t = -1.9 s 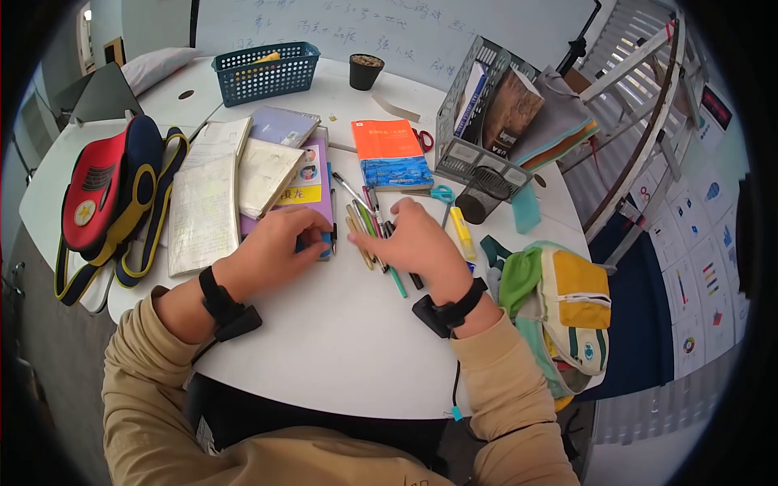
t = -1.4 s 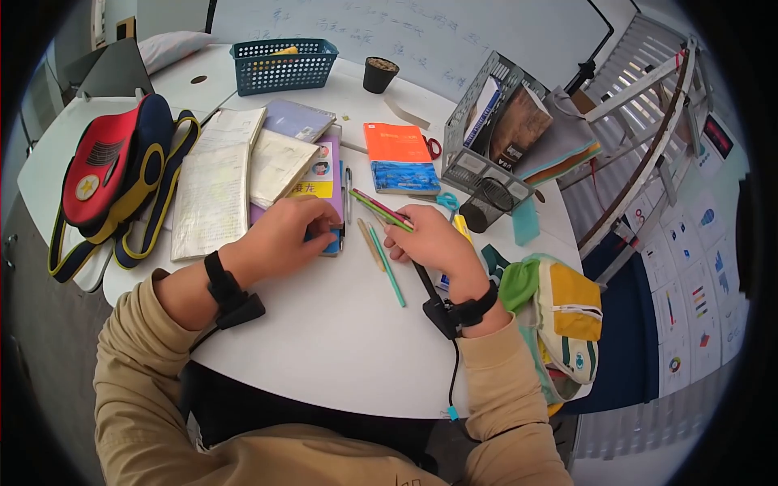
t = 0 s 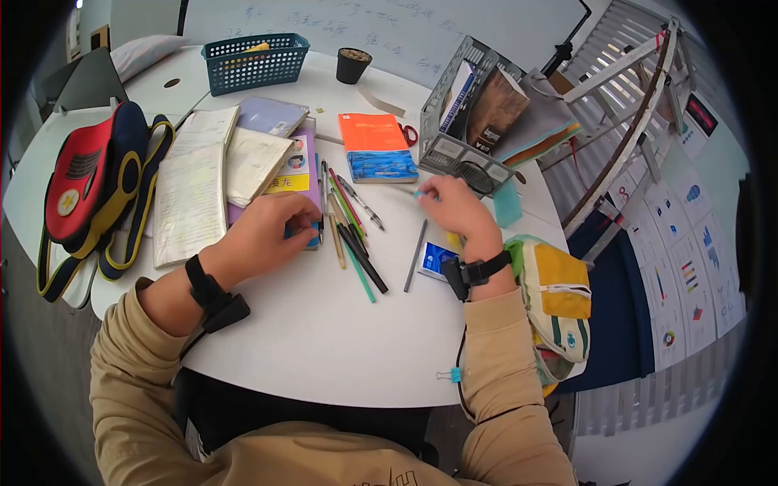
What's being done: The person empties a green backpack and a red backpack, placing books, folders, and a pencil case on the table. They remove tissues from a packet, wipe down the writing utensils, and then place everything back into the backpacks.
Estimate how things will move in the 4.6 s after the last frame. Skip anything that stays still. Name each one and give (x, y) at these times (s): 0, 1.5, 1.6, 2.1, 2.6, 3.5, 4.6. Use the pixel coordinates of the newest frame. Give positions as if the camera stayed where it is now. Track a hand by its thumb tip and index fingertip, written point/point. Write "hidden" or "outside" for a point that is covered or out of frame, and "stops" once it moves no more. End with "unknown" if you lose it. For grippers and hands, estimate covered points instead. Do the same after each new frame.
red-handled scissors: (407, 135) (407, 135) (407, 135) (400, 136) (417, 96) (501, 155) (508, 153)
teal-handled scissors: (421, 194) (478, 170) stops
blue tissue packet: (436, 261) (436, 261) (436, 261) (436, 261) (436, 261) (436, 261) (366, 218)
left hand: (310, 233)/(314, 219) (312, 235)/(315, 219) (311, 236)/(315, 220) (309, 234)/(311, 219) (307, 233)/(312, 218) (314, 236)/(316, 222) (331, 227)/(332, 205)
right hand: (423, 201)/(426, 190) (405, 175)/(416, 169) (402, 172)/(410, 167) (393, 150)/(406, 154) (404, 123)/(407, 132) (493, 165)/(502, 166) (370, 246)/(369, 197)

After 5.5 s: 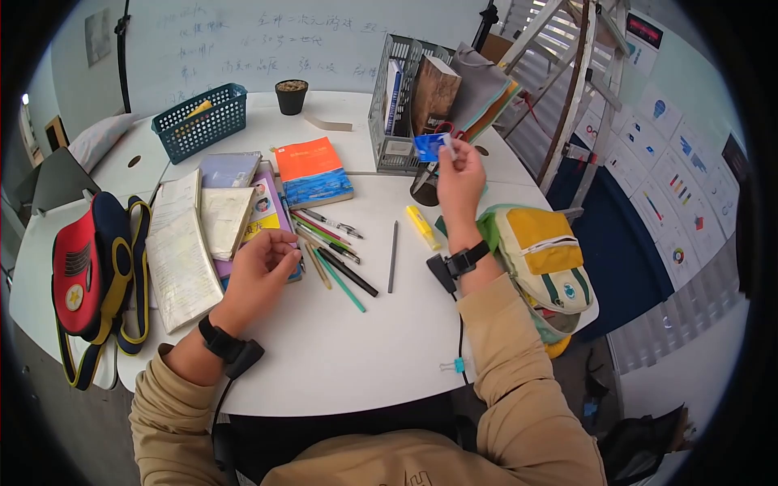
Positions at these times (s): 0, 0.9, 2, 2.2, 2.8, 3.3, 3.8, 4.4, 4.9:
green and yellow backpack: (537, 270) (537, 270) (537, 270) (537, 270) (537, 270) (537, 270) (531, 276) (520, 258) (520, 262)
blue tissue packet: (433, 147) (431, 172) (386, 166) stops
black mesh pen cup: (427, 185) (423, 188) (385, 176) stops
yellow highlighter: (422, 226) (422, 226) (414, 231) (414, 222) (348, 241) (540, 173) hidden hidden hidden
black marker: (349, 272) (349, 272) (349, 272) (349, 272) (333, 250) (535, 179) (561, 249) hidden hidden
right hand: (443, 147)/(451, 143) (430, 175)/(441, 166) (409, 234)/(424, 228) (399, 221)/(412, 222) (353, 267)/(357, 256) (541, 198)/(534, 193) (573, 256)/(561, 243) (531, 228)/(544, 217) (549, 233)/(546, 225)

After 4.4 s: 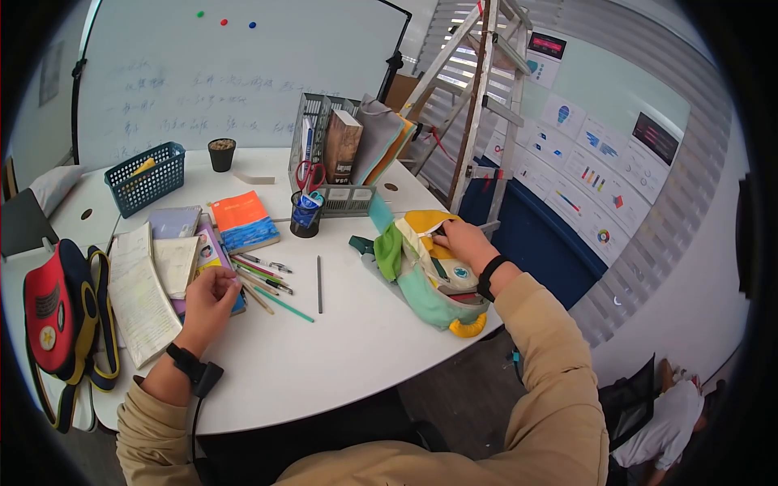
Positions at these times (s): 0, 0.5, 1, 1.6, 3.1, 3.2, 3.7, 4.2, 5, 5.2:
green and yellow backpack: (428, 267) (427, 270) (427, 266) (428, 274) (425, 287) (427, 286) (425, 283) (440, 271) stops
left hand: (237, 285)/(233, 278) (240, 287)/(236, 281) (237, 285)/(234, 280) (237, 286)/(234, 280) (406, 264)/(402, 272) (414, 256)/(414, 268) (404, 265)/(404, 278) (322, 262)/(325, 259) (204, 268)/(200, 262) (206, 271)/(203, 265)
right hand: (434, 242)/(446, 231) (450, 242)/(447, 236) (437, 237)/(438, 232) (413, 252)/(425, 241) (423, 252)/(430, 260) (422, 255)/(428, 262) (461, 240)/(467, 244) (477, 225)/(485, 225) (257, 284)/(263, 259) (259, 279)/(266, 265)

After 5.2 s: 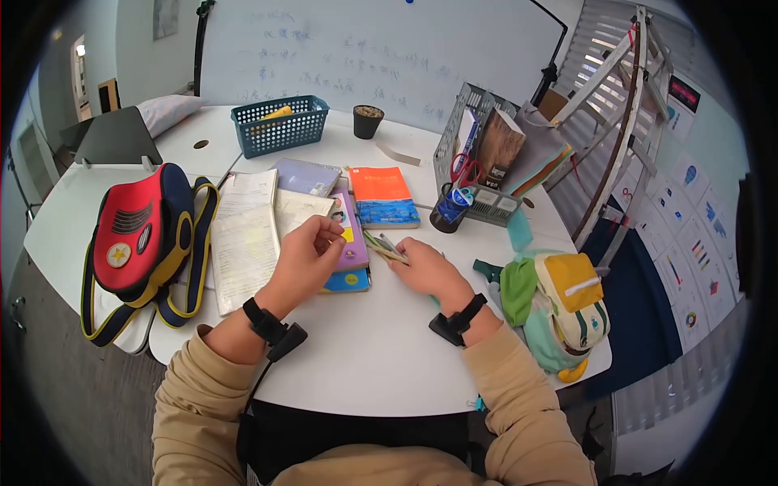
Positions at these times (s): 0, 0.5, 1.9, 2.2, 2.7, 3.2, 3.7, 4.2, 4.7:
teal pencil: (423, 300) (413, 287) (387, 298) stops
small worn white notebook: (300, 210) (300, 210) (300, 210) (300, 210) (300, 210) (300, 210) (300, 210) (305, 210) (262, 180)
left hand: (341, 241)/(339, 234) (343, 248)/(338, 240) (327, 237)/(323, 227) (240, 238)/(240, 217) (131, 271)/(103, 209) (281, 305)/(258, 242) (325, 271)/(288, 209) (297, 243)/(294, 218) (258, 190)/(252, 178)
right hand: (391, 263)/(400, 251) (400, 249)/(406, 240) (387, 266)/(395, 261) (389, 267)/(397, 261) (386, 266)/(396, 261) (383, 293)/(401, 265) (392, 282)/(400, 261) stops

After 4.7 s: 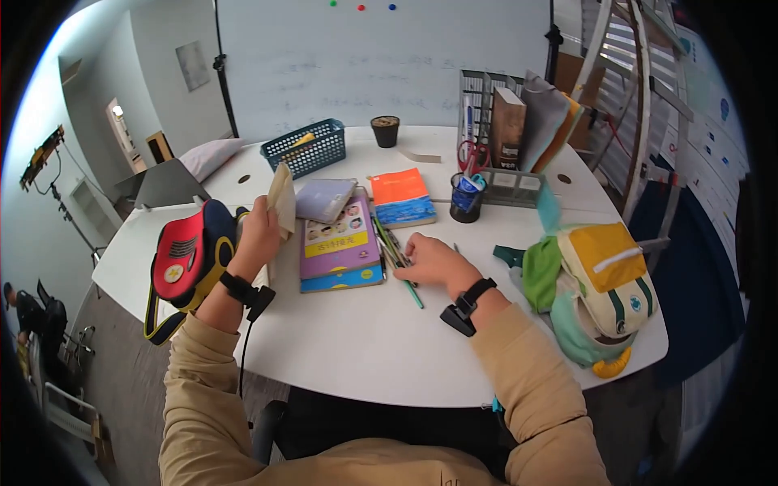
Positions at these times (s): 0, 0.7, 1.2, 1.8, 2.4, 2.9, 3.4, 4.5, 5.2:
translucent teal pencil case: (548, 211) (548, 211) (548, 211) (543, 206) (482, 216) (398, 231) (398, 240) (400, 254) (391, 257)
small worn white notebook: (282, 200) (342, 226) (329, 220) stops
left hand: (273, 209)/(269, 200) (358, 236)/(366, 219) (380, 275)/(397, 254) (369, 265)/(378, 247) (377, 267)/(367, 221) (373, 260)/(361, 224) (372, 257)/(368, 249) (382, 286)/(368, 246) (341, 262)/(331, 261)
right hand: (399, 275)/(412, 255) (394, 274)/(411, 255) (406, 251)/(411, 254) (545, 203)/(554, 200) (518, 198)/(512, 206) (427, 192)/(415, 199) (389, 248)/(391, 231) (383, 283)/(383, 241) (395, 249)/(409, 228)

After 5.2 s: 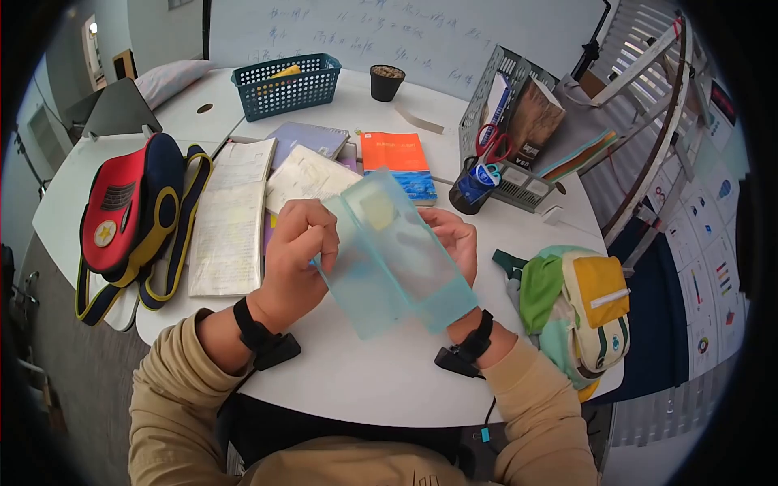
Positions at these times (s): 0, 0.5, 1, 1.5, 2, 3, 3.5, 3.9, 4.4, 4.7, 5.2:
translucent teal pencil case: (395, 255) (364, 241) (354, 241) (384, 235) (362, 218) (315, 214) (342, 240) (350, 232) (320, 217) (325, 219) (331, 221)
teal pencil: (394, 303) (394, 303) (394, 303) (394, 303) (394, 303) (394, 303) (394, 303) (394, 303) (394, 303) (387, 262) (406, 261)
left hand: (332, 256)/(323, 258) (324, 246)/(317, 247) (339, 243)/(341, 230) (329, 245)/(312, 159) (339, 236)/(286, 170) (340, 225)/(267, 163) (343, 254)/(295, 155) (351, 231)/(302, 170) (322, 210)/(324, 200) (323, 216)/(326, 208) (327, 220)/(332, 211)
right hand: (411, 252)/(429, 224) (400, 261)/(415, 213) (413, 267)/(396, 233) (430, 238)/(397, 227) (436, 224)/(405, 218) (406, 271)/(406, 259) (383, 278)/(380, 270) (406, 259)/(393, 261) (386, 276)/(398, 259) (395, 272)/(406, 266) (406, 249)/(408, 250)

